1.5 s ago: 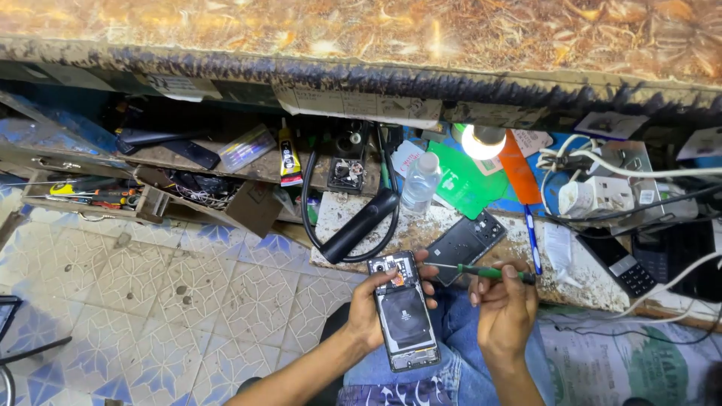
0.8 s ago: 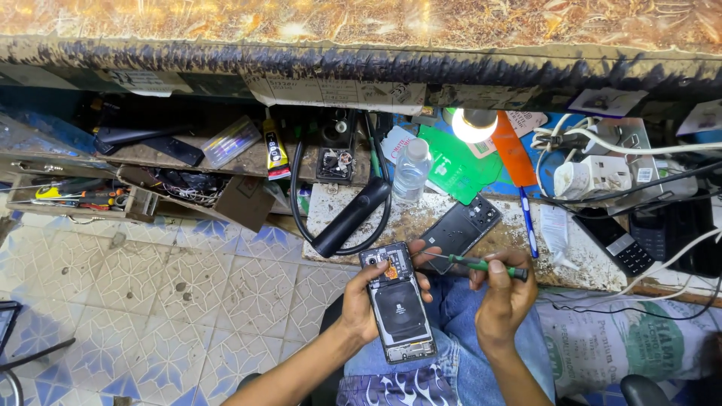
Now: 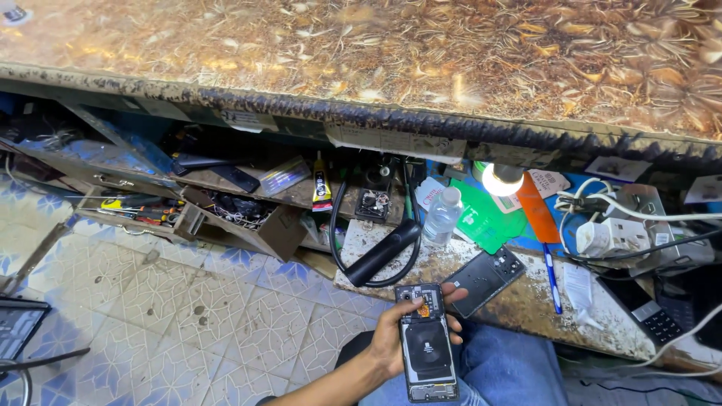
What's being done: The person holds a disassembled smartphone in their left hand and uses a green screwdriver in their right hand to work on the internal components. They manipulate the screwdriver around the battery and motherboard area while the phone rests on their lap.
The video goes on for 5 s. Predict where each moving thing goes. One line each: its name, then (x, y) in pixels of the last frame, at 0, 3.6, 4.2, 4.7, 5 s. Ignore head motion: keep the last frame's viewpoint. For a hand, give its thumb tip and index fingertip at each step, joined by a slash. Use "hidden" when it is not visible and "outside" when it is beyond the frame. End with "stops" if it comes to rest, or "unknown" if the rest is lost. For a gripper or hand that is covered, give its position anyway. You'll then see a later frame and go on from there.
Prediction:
right hand: (702, 403)/(687, 397) outside/(694, 383) (504, 332)/(505, 325) (490, 330)/(491, 322) (493, 327)/(493, 319)

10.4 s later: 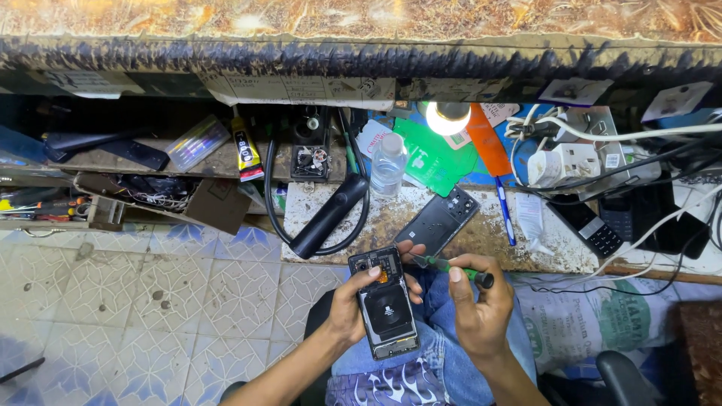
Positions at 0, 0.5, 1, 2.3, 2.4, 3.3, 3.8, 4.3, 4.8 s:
green screwdriver: (453, 268) (453, 267) (442, 287) (419, 288) (420, 288) (406, 283) (406, 283) (407, 287) (407, 290)
left hand: (380, 269)/(412, 243) (378, 269)/(412, 244) (343, 248)/(402, 236) (346, 250)/(402, 238) (345, 249)/(402, 237) (359, 268)/(401, 244) (363, 273)/(399, 243) stops
right hand: (456, 271)/(453, 267) (456, 271)/(454, 266) (455, 296)/(460, 285) (427, 298)/(430, 286) (427, 298)/(431, 286) (380, 287)/(384, 281) (381, 290)/(385, 292) stops

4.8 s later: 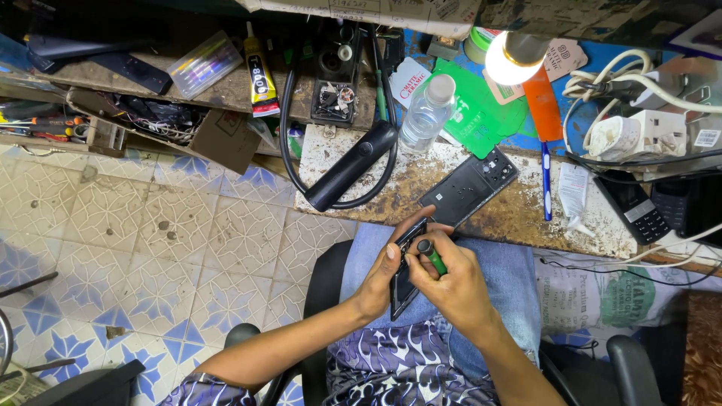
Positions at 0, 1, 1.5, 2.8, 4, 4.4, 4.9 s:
disassembled black smartphone: (403, 272) (404, 269) (404, 269) (404, 271) (407, 291) stops
left hand: (393, 243)/(432, 206) (395, 244)/(435, 207) (396, 243)/(435, 207) (396, 247)/(436, 208) (398, 255)/(442, 219) stops

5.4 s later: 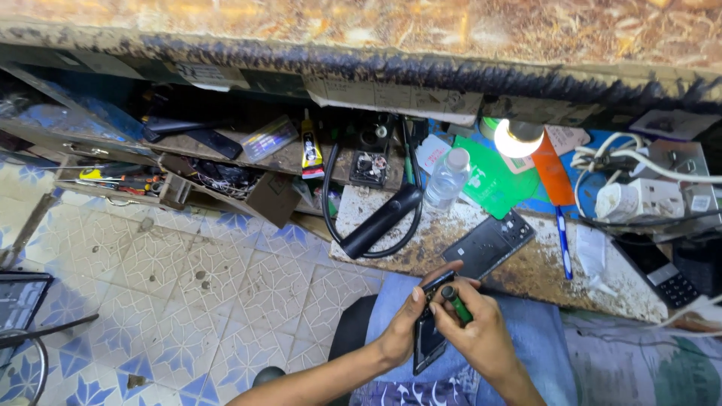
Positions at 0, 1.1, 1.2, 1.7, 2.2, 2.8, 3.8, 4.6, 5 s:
disassembled black smartphone: (428, 325) (429, 311) (429, 311) (428, 310) (428, 311) (431, 311) (434, 312) (431, 312) (430, 307)
green screwdriver: (458, 306) (459, 311) (459, 311) (453, 321) (442, 330) (483, 359) (484, 312) stops
left hand: (419, 287)/(462, 264) (420, 287)/(463, 263) (419, 287)/(462, 262) (412, 282)/(458, 259) (408, 276)/(457, 260) (403, 268)/(460, 259) (407, 268)/(464, 261) stops
right hand: (435, 307)/(438, 306) (433, 309)/(434, 308) (433, 309)/(434, 305) (428, 312)/(431, 300) (435, 315)/(431, 294) (504, 343)/(469, 330) (496, 316)/(519, 318) (482, 315)/(499, 317) (478, 325)/(492, 315)

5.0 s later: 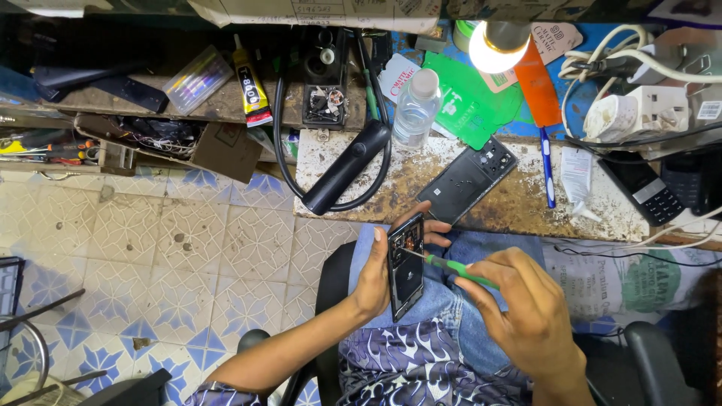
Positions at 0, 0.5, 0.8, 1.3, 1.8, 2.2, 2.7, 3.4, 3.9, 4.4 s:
green screwdriver: (463, 270) (460, 268) (463, 269) (464, 269) (464, 270) (465, 268) (466, 268) (457, 268) (419, 306) (432, 312)
left hand: (380, 229)/(428, 205) (376, 228)/(426, 205) (379, 229)/(429, 207) (378, 227)/(428, 206) (381, 226)/(431, 208) (381, 226)/(431, 208) (380, 226)/(431, 209) (371, 224)/(427, 204) (358, 216)/(413, 203) (358, 217)/(394, 203)
right hand: (459, 282)/(474, 270) (459, 281)/(473, 269) (460, 281)/(479, 272) (459, 286)/(477, 274) (460, 283)/(473, 269) (457, 285)/(476, 268) (460, 281)/(476, 265) (457, 283)/(457, 259) (400, 345)/(413, 288) (409, 326)/(418, 278)

